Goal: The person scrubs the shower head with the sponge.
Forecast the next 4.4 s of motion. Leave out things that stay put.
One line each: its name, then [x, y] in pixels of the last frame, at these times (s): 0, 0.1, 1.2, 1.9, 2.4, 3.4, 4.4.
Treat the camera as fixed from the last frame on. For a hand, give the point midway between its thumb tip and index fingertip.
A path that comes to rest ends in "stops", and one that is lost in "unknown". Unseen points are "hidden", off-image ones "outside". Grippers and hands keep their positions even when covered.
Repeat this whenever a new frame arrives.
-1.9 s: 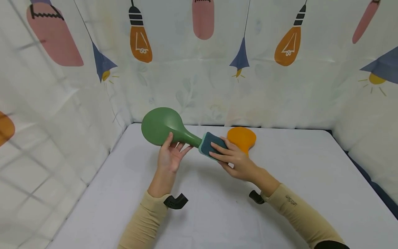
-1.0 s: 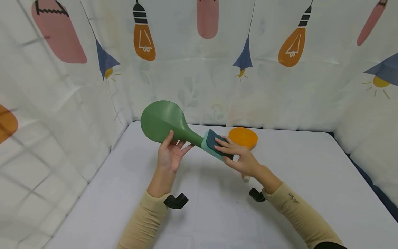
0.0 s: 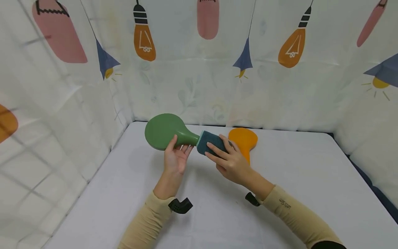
right hand: [205, 159] [201, 159] [208, 148] [211, 161] [201, 156] [203, 155] [200, 152]

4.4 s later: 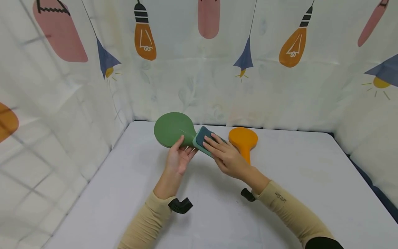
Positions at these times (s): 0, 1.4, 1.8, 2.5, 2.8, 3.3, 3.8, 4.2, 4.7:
green shower head: [181, 133] [176, 132] [176, 131] [186, 135] [186, 136] [174, 138] [173, 141] [171, 141] [170, 140]
teal scrub sponge: [207, 141] [212, 145] [212, 148] [216, 147] [222, 144] [234, 139] [246, 136] [251, 135] [258, 133]
left hand: [177, 135] [169, 132] [174, 135] [181, 139] [177, 139] [167, 141] [167, 148] [162, 148] [155, 147]
right hand: [200, 152] [206, 154] [207, 158] [212, 158] [218, 154] [229, 149] [240, 144] [246, 143] [253, 140]

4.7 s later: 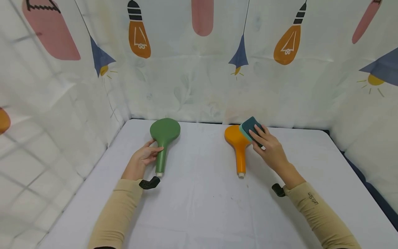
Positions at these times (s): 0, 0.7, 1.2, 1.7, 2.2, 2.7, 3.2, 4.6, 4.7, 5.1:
teal scrub sponge: [252, 131] [266, 130] [273, 130] [279, 131] [284, 131] [292, 132] [290, 133] [284, 134] [284, 133] [281, 133]
left hand: [151, 145] [149, 145] [149, 146] [149, 145] [150, 143] [171, 134] [216, 144] [226, 149] [225, 149] [220, 149]
right hand: [247, 138] [261, 136] [267, 135] [274, 136] [279, 135] [286, 135] [285, 135] [279, 136] [278, 136] [275, 134]

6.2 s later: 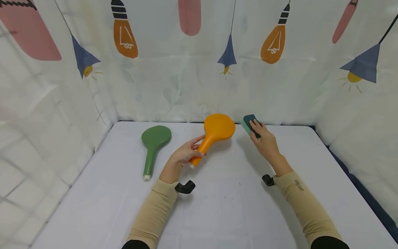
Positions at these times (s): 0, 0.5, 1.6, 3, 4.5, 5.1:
orange shower head: [215, 133] [216, 135] [213, 141] [215, 141] [205, 131] [204, 126]
teal scrub sponge: [251, 125] [240, 125] [216, 131] [214, 124] [213, 125] [219, 121]
left hand: [198, 146] [200, 147] [201, 148] [204, 149] [193, 141] [191, 140]
right hand: [246, 128] [236, 127] [209, 138] [207, 130] [209, 136] [213, 130]

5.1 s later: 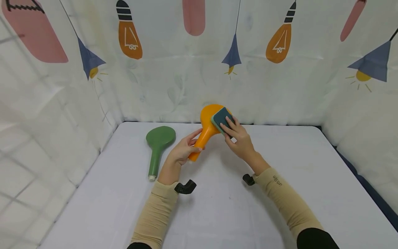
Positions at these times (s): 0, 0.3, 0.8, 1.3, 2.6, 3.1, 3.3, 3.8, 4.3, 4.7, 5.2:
orange shower head: [209, 127] [211, 131] [213, 127] [216, 131] [216, 129] [212, 135] [212, 135] [214, 126] [210, 132] [216, 128] [217, 130]
teal scrub sponge: [223, 121] [214, 124] [232, 116] [226, 119] [235, 120] [216, 127] [215, 127] [238, 118] [219, 128] [233, 118] [233, 117]
left hand: [196, 140] [197, 140] [199, 142] [202, 144] [201, 143] [200, 142] [200, 142] [199, 140] [199, 140] [202, 142] [204, 143]
right hand: [218, 130] [209, 134] [227, 122] [219, 123] [229, 122] [211, 137] [211, 139] [234, 124] [216, 139] [229, 126] [228, 124]

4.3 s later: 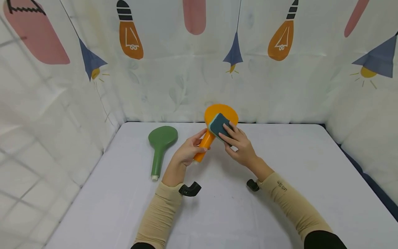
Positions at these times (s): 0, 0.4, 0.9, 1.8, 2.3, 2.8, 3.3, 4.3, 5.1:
orange shower head: [211, 131] [218, 127] [219, 129] [224, 135] [222, 130] [216, 136] [222, 132] [212, 128] [214, 133]
teal scrub sponge: [221, 127] [235, 117] [235, 116] [229, 113] [237, 113] [216, 125] [229, 113] [223, 121] [221, 124]
left hand: [201, 140] [204, 141] [206, 143] [211, 146] [207, 144] [205, 143] [207, 144] [201, 139] [204, 141]
right hand: [218, 138] [231, 125] [230, 123] [224, 117] [233, 117] [213, 135] [225, 119] [220, 133] [218, 135]

